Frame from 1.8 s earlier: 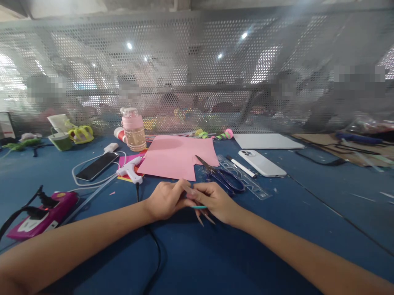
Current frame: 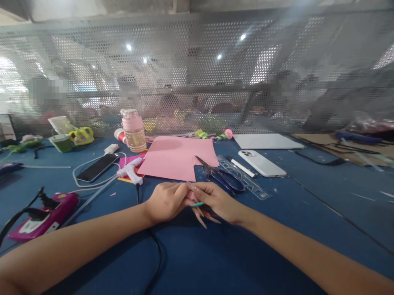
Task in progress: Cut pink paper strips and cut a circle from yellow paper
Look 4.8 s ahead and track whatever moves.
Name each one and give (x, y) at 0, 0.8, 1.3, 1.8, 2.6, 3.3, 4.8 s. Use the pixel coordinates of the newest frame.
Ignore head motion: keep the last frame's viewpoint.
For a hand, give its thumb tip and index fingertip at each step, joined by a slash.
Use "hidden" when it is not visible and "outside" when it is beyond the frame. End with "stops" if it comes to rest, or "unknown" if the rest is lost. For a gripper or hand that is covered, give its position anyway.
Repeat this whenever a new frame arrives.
small folded pink paper piece: (191, 196) (190, 197) hidden hidden hidden (193, 195) (198, 202)
left hand: (195, 201)/(187, 199) (193, 204)/(203, 173) (194, 223)/(213, 190) (196, 211)/(208, 180) (193, 185)/(192, 200) (192, 186)/(193, 200) (195, 193)/(198, 206)
right hand: (190, 188)/(193, 204) (189, 193)/(191, 205) (186, 207)/(184, 216) (186, 198)/(183, 199) (190, 183)/(193, 198) (196, 134)/(195, 133) (201, 132)/(202, 131)

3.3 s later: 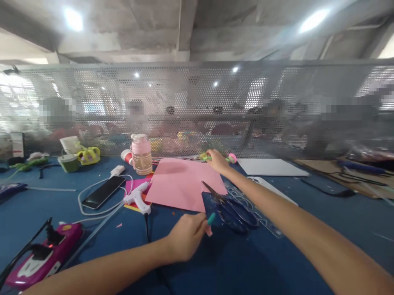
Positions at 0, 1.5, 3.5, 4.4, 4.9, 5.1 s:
small folded pink paper piece: (209, 230) (214, 240) hidden (203, 218) stops
yellow-green craft flower: (204, 157) (208, 158) (219, 161) stops
left hand: (207, 220)/(209, 237) (211, 228)/(214, 244) (193, 195)/(189, 210) (201, 208)/(200, 221) stops
right hand: (205, 159)/(204, 157) (208, 155)/(209, 154) (212, 232)/(226, 243) (204, 207)/(203, 224) (201, 210)/(202, 225) (202, 210)/(203, 225)

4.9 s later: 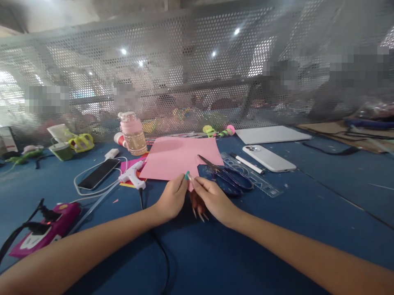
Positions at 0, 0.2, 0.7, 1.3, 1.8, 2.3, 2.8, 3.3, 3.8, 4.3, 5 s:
left hand: (188, 177)/(189, 188) (190, 178)/(191, 190) (189, 177)/(191, 188) (189, 178)/(189, 189) (188, 178)/(188, 191) (190, 180)/(188, 193) (188, 178)/(187, 192) (188, 180)/(186, 192) (188, 180)/(187, 192) (196, 177)/(186, 189) (197, 179)/(190, 190)

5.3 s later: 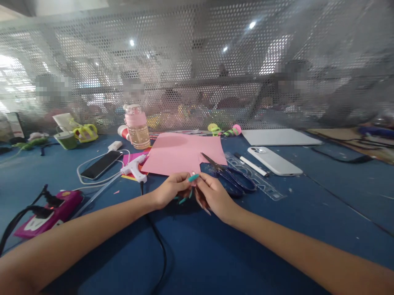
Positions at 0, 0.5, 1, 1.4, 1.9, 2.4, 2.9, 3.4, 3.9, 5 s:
left hand: (198, 180)/(192, 186) (200, 179)/(192, 189) (200, 179)/(191, 189) (199, 182)/(190, 187) (192, 184)/(185, 190) (193, 185)/(188, 189) (195, 184)/(187, 188) (198, 189)/(190, 189) (202, 196)/(190, 193) (199, 179)/(190, 194)

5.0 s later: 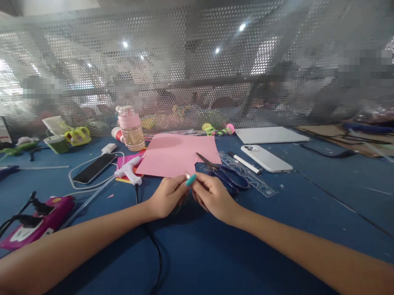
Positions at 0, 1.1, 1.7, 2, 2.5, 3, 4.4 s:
left hand: (193, 180)/(186, 196) (190, 180)/(186, 193) (194, 187)/(190, 186) (190, 188)/(183, 188) (191, 189)/(183, 189) (191, 188)/(182, 192) (186, 180)/(185, 192)

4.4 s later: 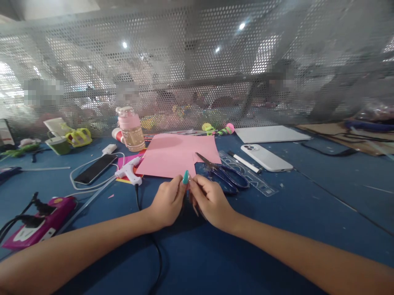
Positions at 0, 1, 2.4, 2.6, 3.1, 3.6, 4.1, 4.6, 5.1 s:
blue-handled scissors: (219, 170) (219, 170) (195, 172) (197, 175) (193, 181) stops
left hand: (186, 180)/(184, 192) (182, 175)/(180, 187) (170, 158)/(169, 172) (166, 157)/(167, 174) (167, 160)/(169, 175) (168, 161)/(171, 176) (169, 163)/(169, 179) (167, 162)/(169, 178) (167, 160)/(170, 177)
right hand: (188, 179)/(195, 196) (193, 170)/(196, 184) (194, 185)/(205, 185) (194, 186)/(202, 181) (186, 188)/(200, 185) (189, 189)/(199, 188) stops

